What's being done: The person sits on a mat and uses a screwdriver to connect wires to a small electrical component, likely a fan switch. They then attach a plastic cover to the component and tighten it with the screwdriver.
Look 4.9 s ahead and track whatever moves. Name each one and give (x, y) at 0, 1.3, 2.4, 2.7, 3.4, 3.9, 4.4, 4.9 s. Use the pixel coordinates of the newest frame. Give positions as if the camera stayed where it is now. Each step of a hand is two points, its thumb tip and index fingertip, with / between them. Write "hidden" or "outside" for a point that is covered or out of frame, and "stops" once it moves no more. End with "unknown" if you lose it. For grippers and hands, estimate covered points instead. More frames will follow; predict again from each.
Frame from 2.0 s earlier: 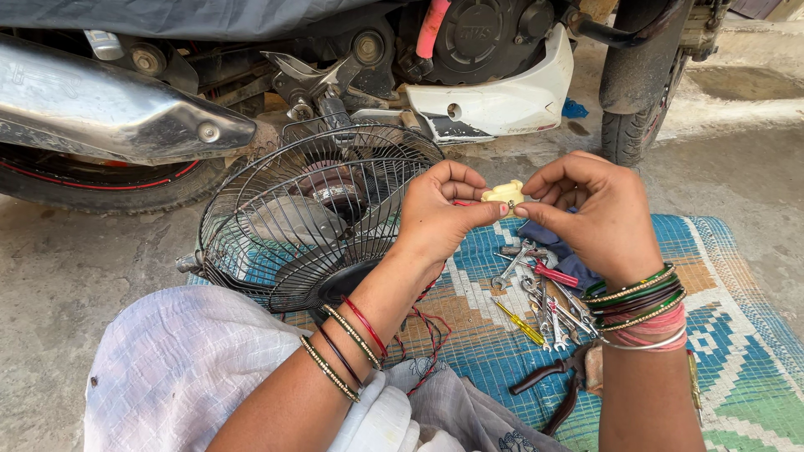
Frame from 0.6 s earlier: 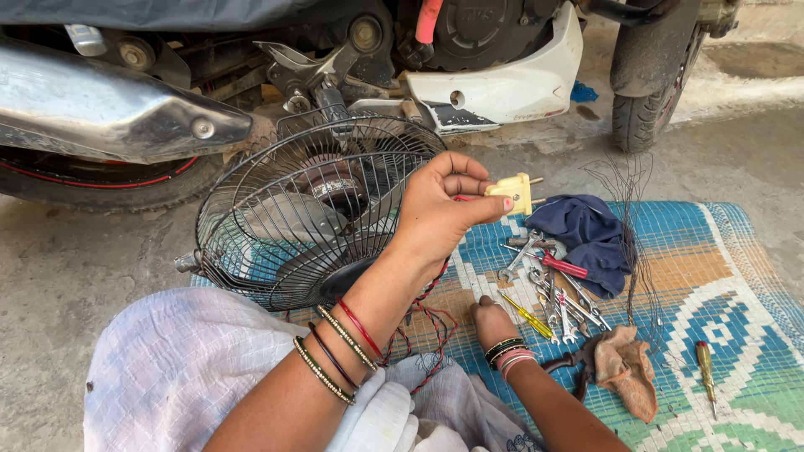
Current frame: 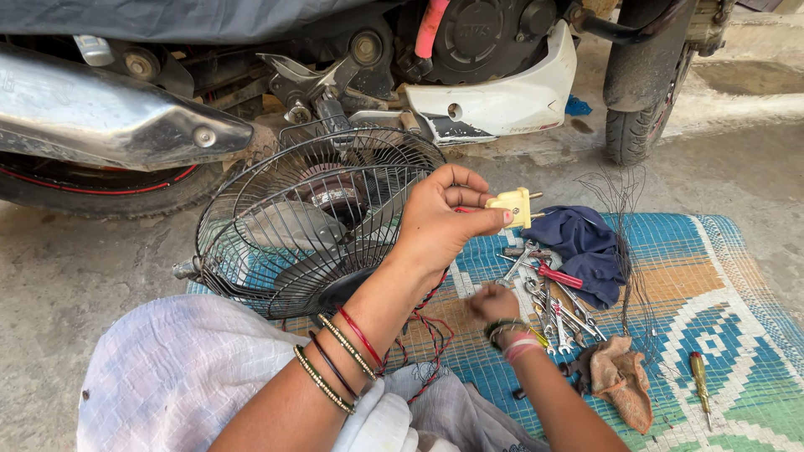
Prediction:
left hand: (506, 216)/(487, 187) (516, 227)/(499, 190) (511, 213)/(481, 175) (509, 213)/(479, 177) (511, 211)/(480, 173) (514, 212)/(479, 169) (512, 214)/(479, 172) (516, 222)/(490, 174)
right hand: (473, 299)/(476, 300) (556, 177)/(554, 166) (539, 187)/(538, 175) (569, 165)/(571, 154) (524, 209)/(519, 197) (524, 215)/(521, 198) (519, 224)/(516, 204) (559, 189)/(545, 176)

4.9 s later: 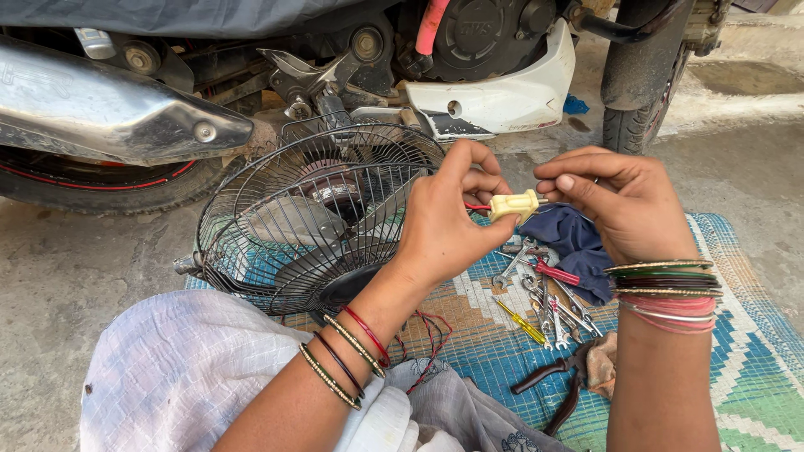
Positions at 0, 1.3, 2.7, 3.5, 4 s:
cream two-pin plug with red wire: (514, 206) (536, 232) (545, 221) hidden hidden
left hand: (516, 216)/(491, 168) (534, 253)/(560, 240) (535, 251)/(564, 232) (530, 247)/(560, 228) (529, 248)/(559, 229)
right hand: (559, 184)/(545, 170) (567, 225)/(550, 212) (572, 221)/(552, 204) (561, 220)/(548, 208) (565, 229)/(554, 213)

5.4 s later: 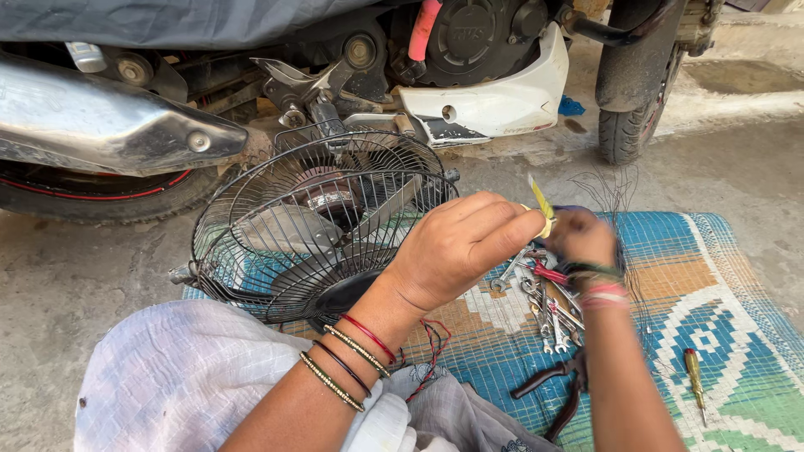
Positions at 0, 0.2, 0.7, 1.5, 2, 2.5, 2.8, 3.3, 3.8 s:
cream two-pin plug with red wire: (544, 225) (529, 224) (513, 219) (515, 224) (518, 223) (522, 227) stops
yellow tester screwdriver: (544, 205) (570, 164) (591, 210) (601, 230) (626, 203) (615, 212) (613, 207) (618, 211) (609, 200)
left hand: (514, 242)/(537, 220) (503, 239)/(527, 212) (492, 239)/(510, 202) (495, 239)/(515, 202) (495, 239)/(517, 205) (499, 241)/(520, 209) stops
right hand: (553, 232)/(556, 218) (597, 181)/(593, 159) (602, 218)/(612, 190) (616, 231)/(625, 204) (631, 209)/(640, 180) (624, 208)/(630, 182) (622, 206)/(630, 178) (628, 209)/(634, 179) (621, 202)/(630, 173)

